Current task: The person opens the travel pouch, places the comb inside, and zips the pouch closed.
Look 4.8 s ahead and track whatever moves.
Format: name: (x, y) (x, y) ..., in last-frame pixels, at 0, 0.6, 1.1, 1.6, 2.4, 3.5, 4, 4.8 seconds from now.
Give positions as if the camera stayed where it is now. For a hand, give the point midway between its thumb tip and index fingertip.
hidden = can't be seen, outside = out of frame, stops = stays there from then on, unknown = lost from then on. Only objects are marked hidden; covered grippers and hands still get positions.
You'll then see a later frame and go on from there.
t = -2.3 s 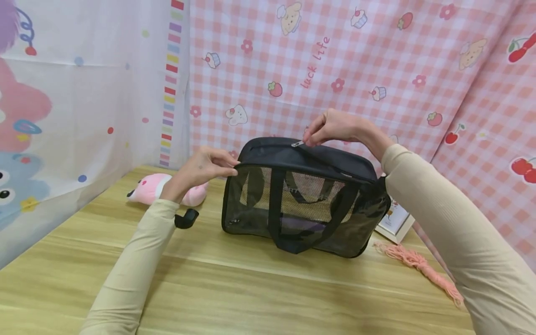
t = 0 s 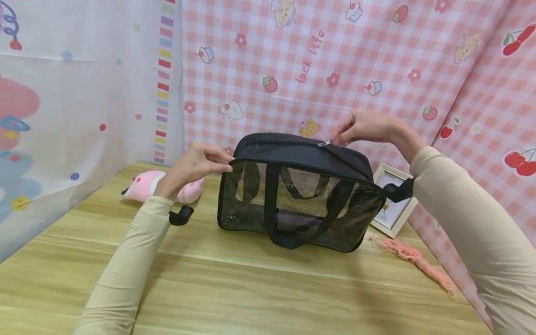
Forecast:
right hand: (328, 144) (332, 146) (338, 147) (343, 151) (349, 154) (358, 160) (364, 164) (373, 170)

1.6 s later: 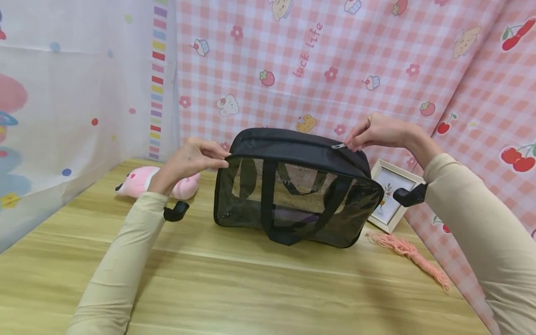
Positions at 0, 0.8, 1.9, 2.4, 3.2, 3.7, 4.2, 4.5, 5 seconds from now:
right hand: (341, 147) (347, 150) (356, 156) (362, 160) (370, 166) (377, 171) (378, 174) (378, 175) (380, 179)

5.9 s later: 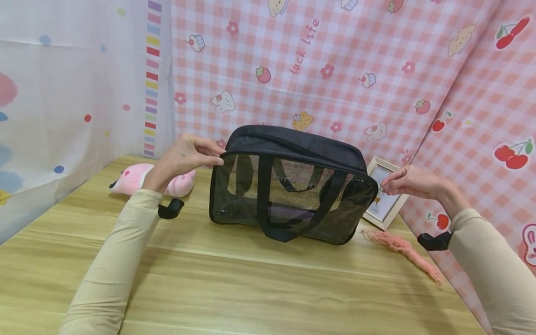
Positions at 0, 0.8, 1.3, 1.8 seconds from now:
right hand: (376, 186) (374, 193) (372, 196) (368, 200)

